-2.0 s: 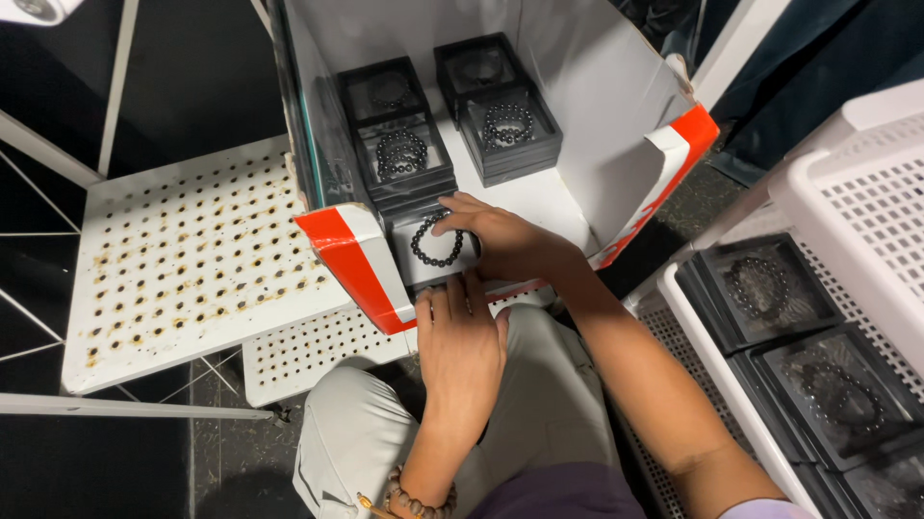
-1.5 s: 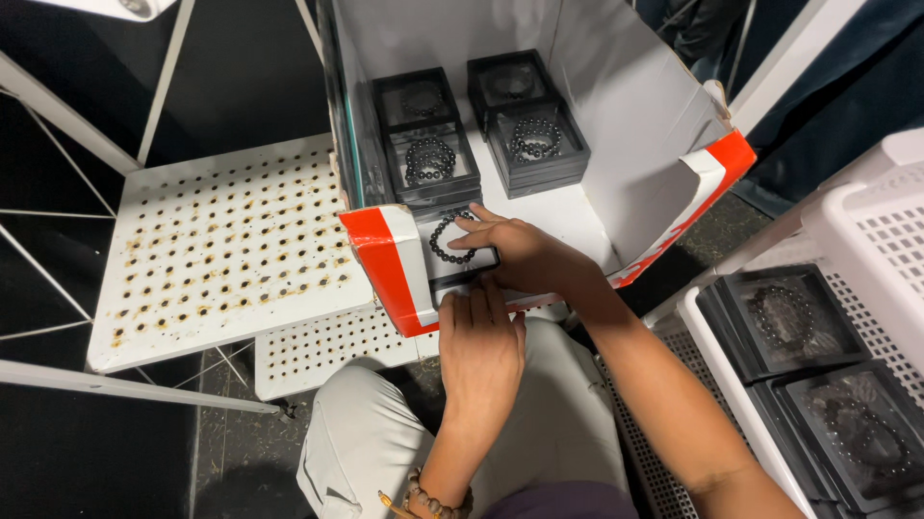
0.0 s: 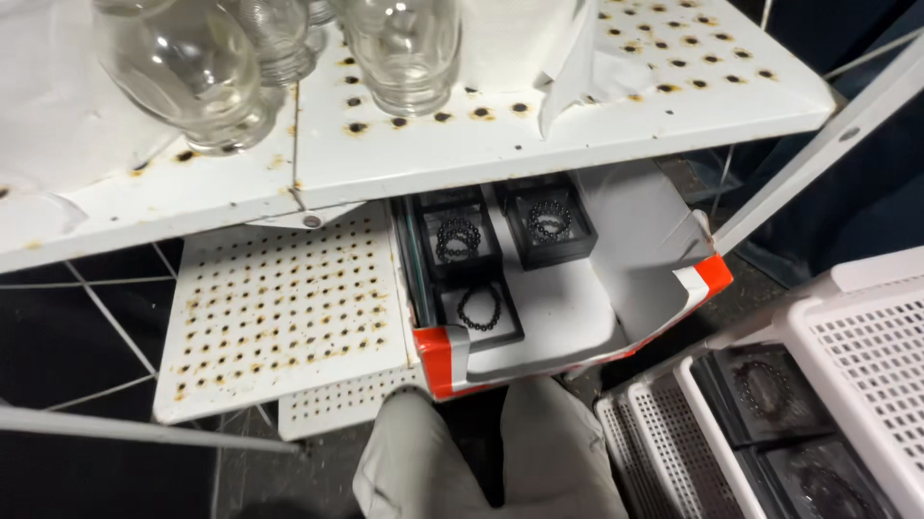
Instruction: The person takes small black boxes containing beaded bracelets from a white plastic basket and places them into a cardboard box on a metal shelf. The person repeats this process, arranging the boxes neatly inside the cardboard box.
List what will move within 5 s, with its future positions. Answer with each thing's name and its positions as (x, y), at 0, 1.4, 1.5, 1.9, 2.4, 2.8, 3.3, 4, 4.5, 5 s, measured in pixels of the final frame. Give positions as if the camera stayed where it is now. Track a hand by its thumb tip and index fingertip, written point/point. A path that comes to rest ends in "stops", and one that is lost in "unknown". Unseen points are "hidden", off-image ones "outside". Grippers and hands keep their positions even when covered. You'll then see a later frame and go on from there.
black bracelet display box: outside outside outside outside outside outside outside outside outside (635, 464)

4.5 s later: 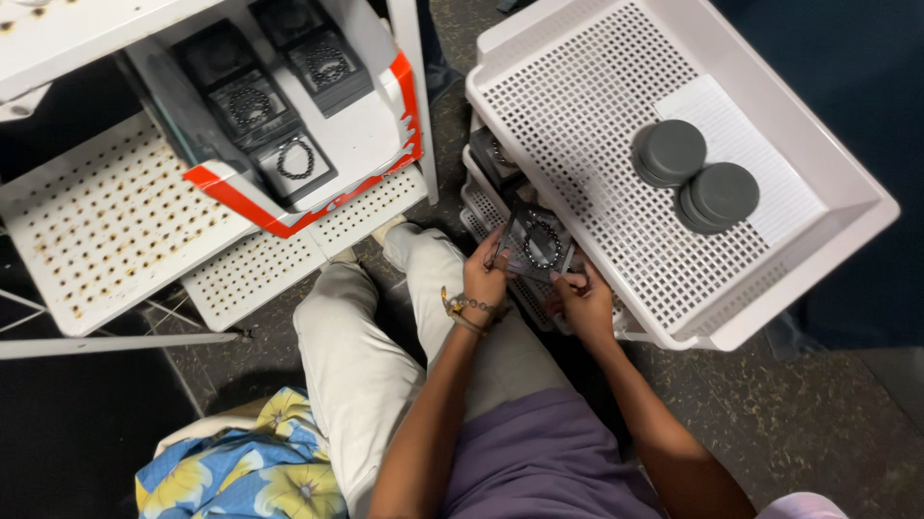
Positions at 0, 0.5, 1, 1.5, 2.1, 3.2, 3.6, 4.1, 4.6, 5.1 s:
black bracelet display box: (537, 242) (397, 232) (319, 136) (347, 127) (353, 122) stops
left hand: (512, 250)/(506, 223) (399, 273)/(353, 247) (315, 157)/(283, 162) (322, 123)/(312, 135) (322, 107)/(318, 130) (372, 296)/(380, 284) (366, 311)/(374, 296) (368, 307)/(383, 312) (374, 303)/(382, 317) (358, 298)/(374, 313)
right hand: (555, 284)/(577, 260) (429, 256)/(437, 227) (340, 135)/(346, 115) (358, 145)/(374, 110) (358, 158)/(367, 131) (377, 317)/(366, 311) (357, 330)/(371, 333) (365, 335)/(372, 339) (363, 336)/(369, 341) (361, 329)/(361, 332)

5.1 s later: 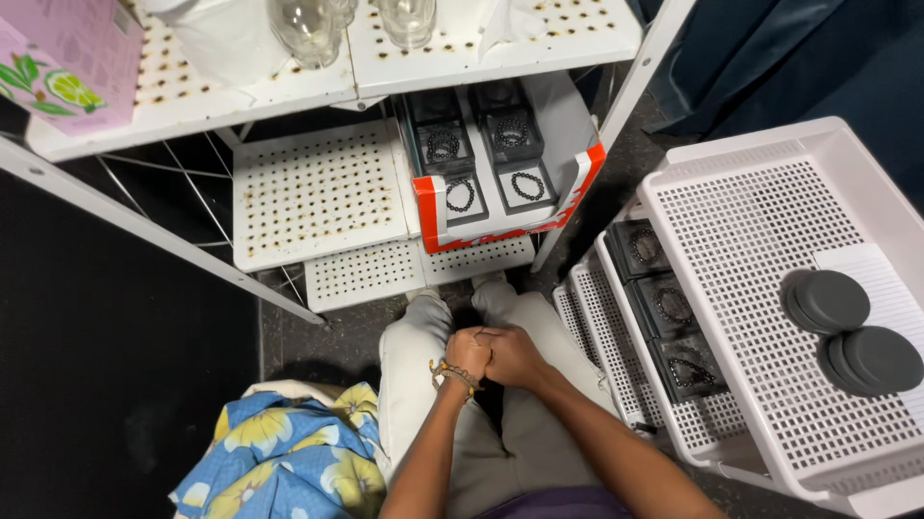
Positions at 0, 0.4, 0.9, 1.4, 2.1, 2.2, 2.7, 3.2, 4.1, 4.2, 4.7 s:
black bracelet display box: (666, 304) (666, 304) (666, 304) (660, 314) (647, 323) (645, 325) (625, 320) (512, 247) (460, 200) stops
left hand: (484, 334)/(491, 353) (564, 330)/(561, 336) (636, 312)/(631, 290) (675, 310)/(644, 283) (638, 319)/(637, 304) (631, 311)/(629, 298) (602, 306)/(602, 294) (504, 271)/(480, 251) (479, 216)/(436, 208) (479, 217)/(438, 212) (478, 198)/(454, 209)
right hand: (486, 362)/(486, 364) (565, 328)/(552, 322) (672, 348)/(673, 325) (663, 346)/(645, 331) (664, 344)/(661, 348) (657, 345)/(660, 346) (641, 351)/(664, 336) (543, 260)/(551, 232) (479, 211)/(484, 193) (477, 211)/(485, 192) (474, 204)/(477, 192)

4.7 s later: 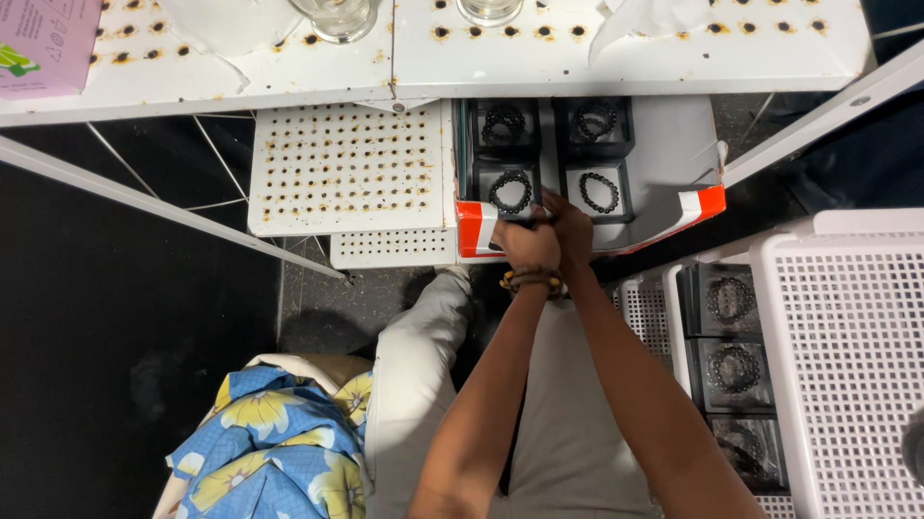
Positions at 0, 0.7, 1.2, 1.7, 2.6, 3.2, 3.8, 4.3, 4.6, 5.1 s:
left hand: (537, 205)/(504, 208) (551, 219)/(500, 204) (556, 403)/(540, 380) (557, 370)/(547, 372) (554, 378)/(547, 376) (556, 375)/(544, 369) (557, 380)/(548, 373) (662, 371)/(630, 327) (706, 322)/(690, 296) (734, 295)/(715, 271)
right hand: (530, 206)/(537, 190) (534, 215)/(547, 175) (513, 397)/(516, 411) (534, 398)/(540, 402) (527, 399)/(533, 402) (525, 406)/(534, 405) (523, 407)/(535, 406) (654, 351)/(655, 336) (690, 352)/(709, 347) (713, 329)/(689, 341)

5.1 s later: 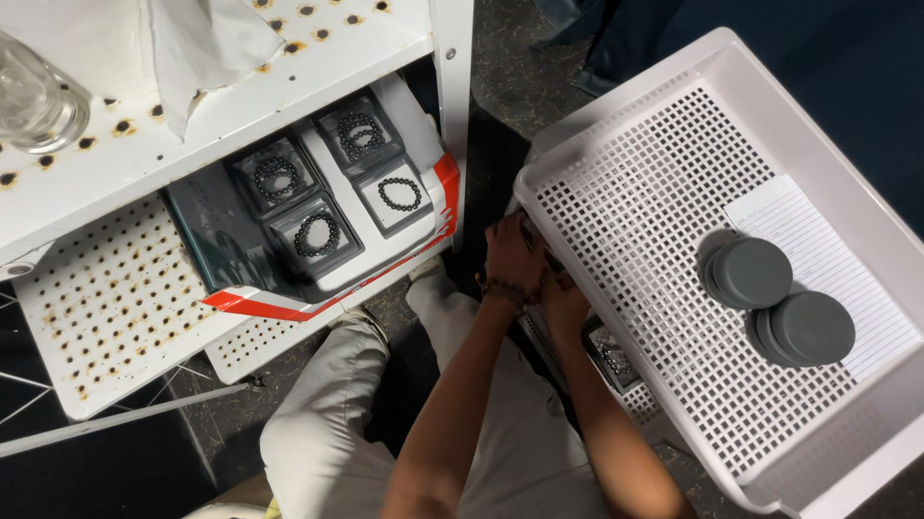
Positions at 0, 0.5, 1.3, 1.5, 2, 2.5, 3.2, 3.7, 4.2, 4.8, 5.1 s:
black bracelet display box: (543, 245) (529, 286) (394, 341) (397, 337) (397, 340) (400, 329) (360, 212) (374, 184) (385, 182) stops
left hand: (545, 235)/(526, 220) (488, 309)/(490, 304) (392, 384)/(380, 378) (392, 384)/(382, 375) (396, 387)/(384, 377) (395, 386)/(378, 374) (326, 250)/(314, 241) (352, 211)/(343, 205) (360, 207)/(356, 200) (367, 215)/(358, 205) (369, 246)/(311, 206)
right hand: (550, 271)/(538, 292) (548, 324)/(569, 310) (436, 355)/(433, 331) (439, 355)/(436, 330) (436, 357)/(432, 334) (443, 351)/(440, 327) (377, 234)/(411, 222) (359, 201)/(419, 172) (345, 202)/(409, 186) (334, 223)/(370, 213) (336, 248)/(367, 226)

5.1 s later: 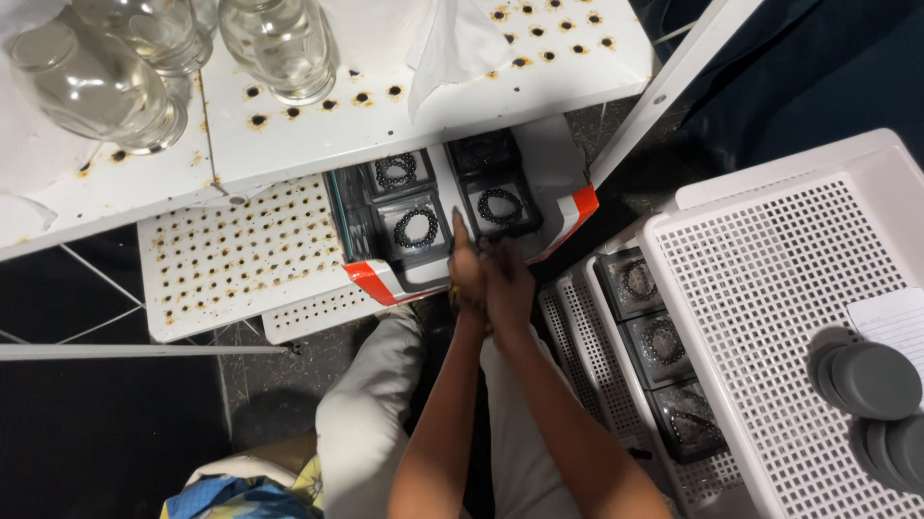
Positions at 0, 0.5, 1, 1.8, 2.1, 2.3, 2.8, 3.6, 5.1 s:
left hand: (486, 255)/(446, 206) (445, 371)/(452, 375) (446, 389)/(461, 390) (454, 380)/(464, 399) (451, 383)/(463, 381) (452, 381)/(465, 385) (478, 389)/(474, 373) (695, 439)/(674, 391) (653, 405)/(649, 396)
right hand: (473, 252)/(497, 237) (426, 404)/(424, 410) (414, 438)/(416, 436) (419, 422)/(425, 429) (422, 420)/(430, 430) (421, 422)/(431, 432) (437, 419)/(452, 437) (709, 462)/(726, 471) (697, 464)/(710, 450)

